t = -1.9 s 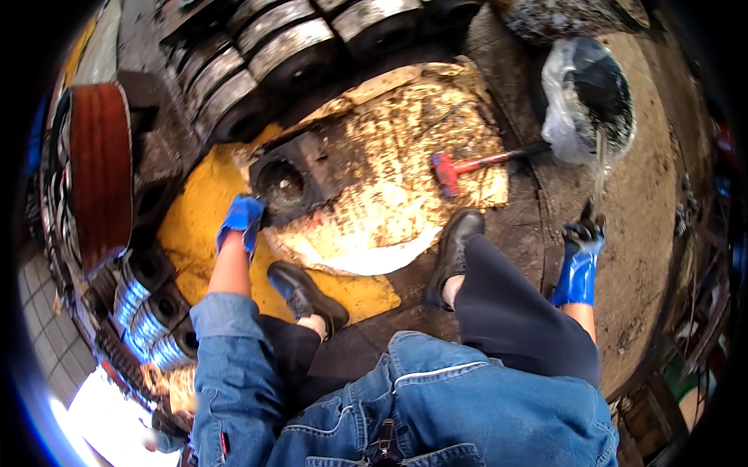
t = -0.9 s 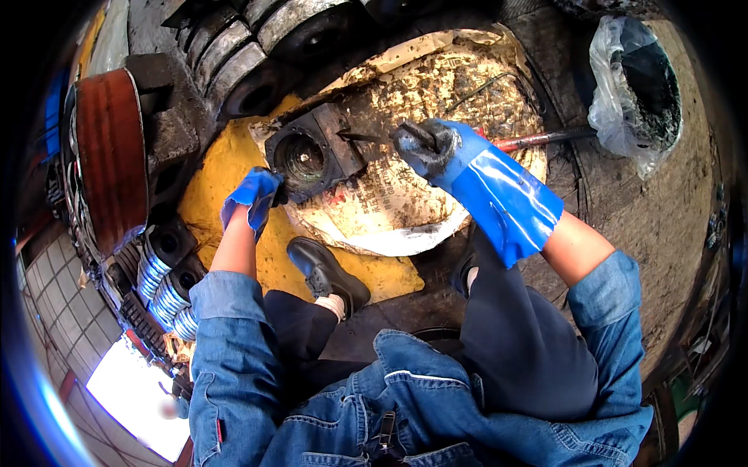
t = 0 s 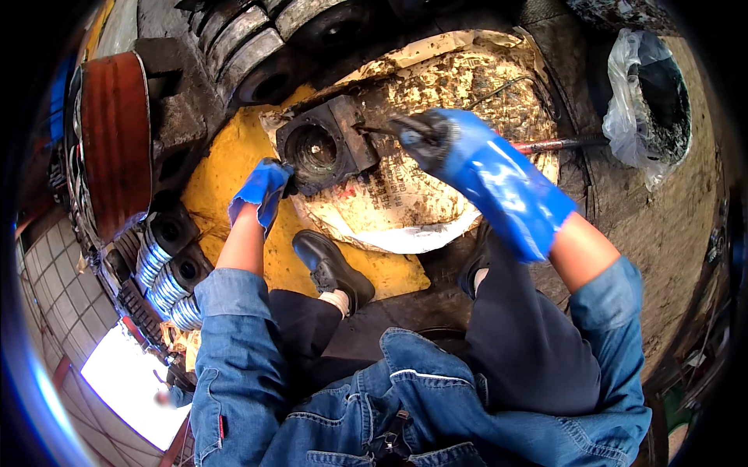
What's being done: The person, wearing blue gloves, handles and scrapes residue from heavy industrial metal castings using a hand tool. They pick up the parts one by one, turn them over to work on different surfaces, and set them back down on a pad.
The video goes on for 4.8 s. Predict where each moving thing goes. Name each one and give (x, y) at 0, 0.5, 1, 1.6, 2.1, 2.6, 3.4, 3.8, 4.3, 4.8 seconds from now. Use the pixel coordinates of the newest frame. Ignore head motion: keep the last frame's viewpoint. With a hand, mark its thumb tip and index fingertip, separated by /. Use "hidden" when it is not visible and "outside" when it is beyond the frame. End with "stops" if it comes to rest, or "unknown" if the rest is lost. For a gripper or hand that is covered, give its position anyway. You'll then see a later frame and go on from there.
flat metal scraper with cross handle: (395, 131) (403, 113) (443, 93) (413, 153) (414, 185) (383, 184) (395, 172) (370, 128) (400, 186) (358, 201)
left hand: (289, 166)/(289, 177) (290, 166)/(290, 177) (295, 168)/(288, 174) (126, 320)/(129, 267) (167, 282)/(163, 262) (170, 259)/(168, 244) (183, 254)/(178, 233) (179, 260)/(176, 245) (175, 263)/(175, 246) (181, 256)/(181, 239)
right hand: (408, 144)/(419, 141) (417, 108)/(425, 114) (456, 95)/(459, 108) (442, 169)/(454, 157) (440, 213)/(433, 193) (396, 199)/(403, 187) (406, 201)/(414, 185) (380, 146)/(390, 124) (448, 205)/(420, 187) (401, 214)/(384, 194)

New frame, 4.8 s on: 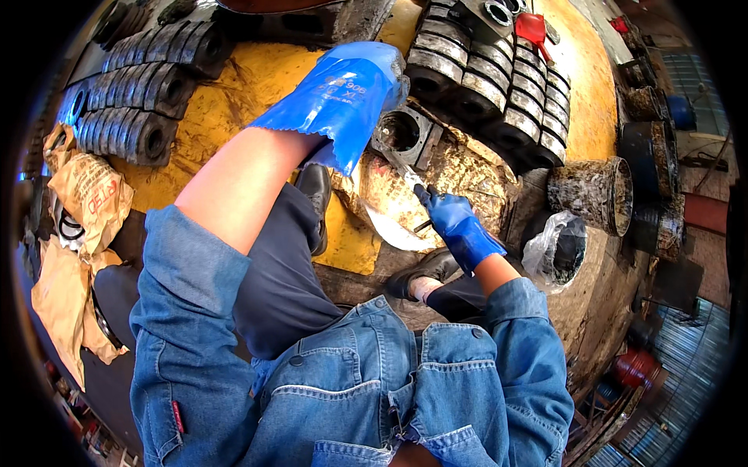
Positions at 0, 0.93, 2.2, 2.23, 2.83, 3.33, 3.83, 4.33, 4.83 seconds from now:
flat metal scraper with cross handle: (411, 179) (390, 150) (392, 136) (393, 135) (439, 168) (430, 144) (432, 154) (563, 192) (547, 288)
left hand: (403, 85)/(390, 76) (399, 80)/(390, 71) (394, 66)/(382, 58) (394, 67)/(383, 58) (399, 73)/(382, 66) (401, 80)/(381, 76) (398, 83)/(380, 77) (413, 83)/(398, 70) (394, 88)/(380, 84)
right hand: (435, 203)/(426, 189) (401, 153)/(412, 166) (398, 150)/(402, 159) (398, 148)/(403, 157) (437, 194)/(439, 174) (437, 167)/(439, 160) (437, 174)/(441, 171) (552, 195)/(554, 187) (549, 303)/(546, 295)

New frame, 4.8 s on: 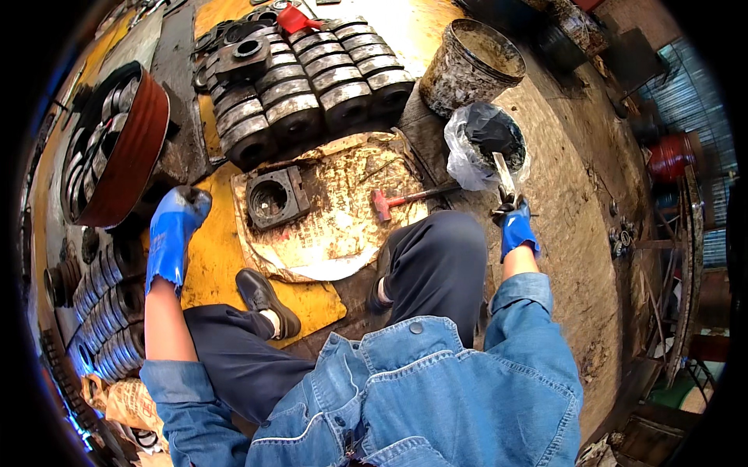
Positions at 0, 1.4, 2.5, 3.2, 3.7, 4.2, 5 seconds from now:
flat metal scraper with cross handle: (506, 183) (323, 132) (285, 186) (503, 143) (460, 150) (310, 171) (260, 176)
left hand: (204, 198)/(199, 202) (207, 184)/(202, 185) (206, 195)/(200, 198) (189, 225)/(185, 217) (198, 222)/(195, 215) (182, 209)/(180, 209) (189, 216)/(184, 214)
right hand: (521, 193)/(510, 190) (306, 157)/(308, 153) (286, 162)/(292, 167) (494, 133)/(491, 138) (448, 165)/(453, 165) (315, 169)/(313, 176) (262, 180)/(267, 177)

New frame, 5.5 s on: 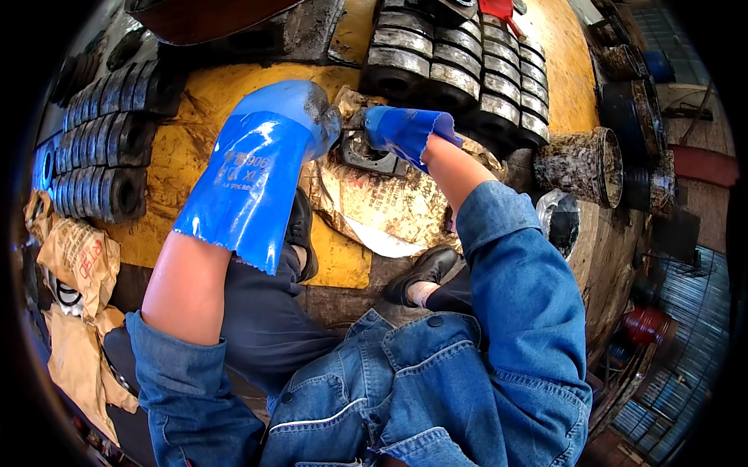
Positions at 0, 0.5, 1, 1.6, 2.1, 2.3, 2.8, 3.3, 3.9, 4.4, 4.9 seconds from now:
flat metal scraper with cross handle: (360, 124) (394, 124) (394, 147) (398, 143) (389, 133) (371, 136) (381, 149) (363, 160) (525, 203) (537, 215) (458, 156)
left hand: (331, 122)/(314, 113) (329, 125)/(317, 113) (334, 120)/(323, 107) (340, 119)/(328, 109) (348, 123)/(332, 113) (338, 123)/(322, 110) (347, 123)/(334, 106) (340, 126)/(324, 113) (338, 124)/(330, 117) (325, 131)/(314, 121) (336, 110)/(318, 105)
right hand: (373, 133)/(373, 133) (403, 136)/(400, 135) (392, 143)/(398, 144) (397, 137)/(389, 140) (388, 139)/(397, 137) (379, 138)/(387, 137) (383, 151)/(384, 149) (379, 152)/(370, 157) (534, 205)/(523, 204) (526, 219)/(527, 222) (478, 160)/(470, 168)

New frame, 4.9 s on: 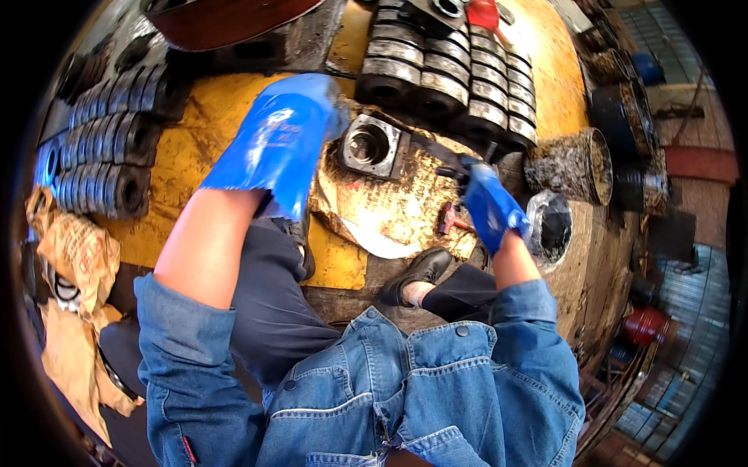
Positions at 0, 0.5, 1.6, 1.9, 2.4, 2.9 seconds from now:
flat metal scraper with cross handle: (450, 158) (391, 153) (371, 128) (370, 140) (441, 144) (558, 234)
right hand: (470, 160)/(462, 168) (405, 151)/(403, 151) (377, 135)/(375, 136) (380, 151)/(377, 146) (458, 148)/(457, 151) (556, 233)/(550, 238)

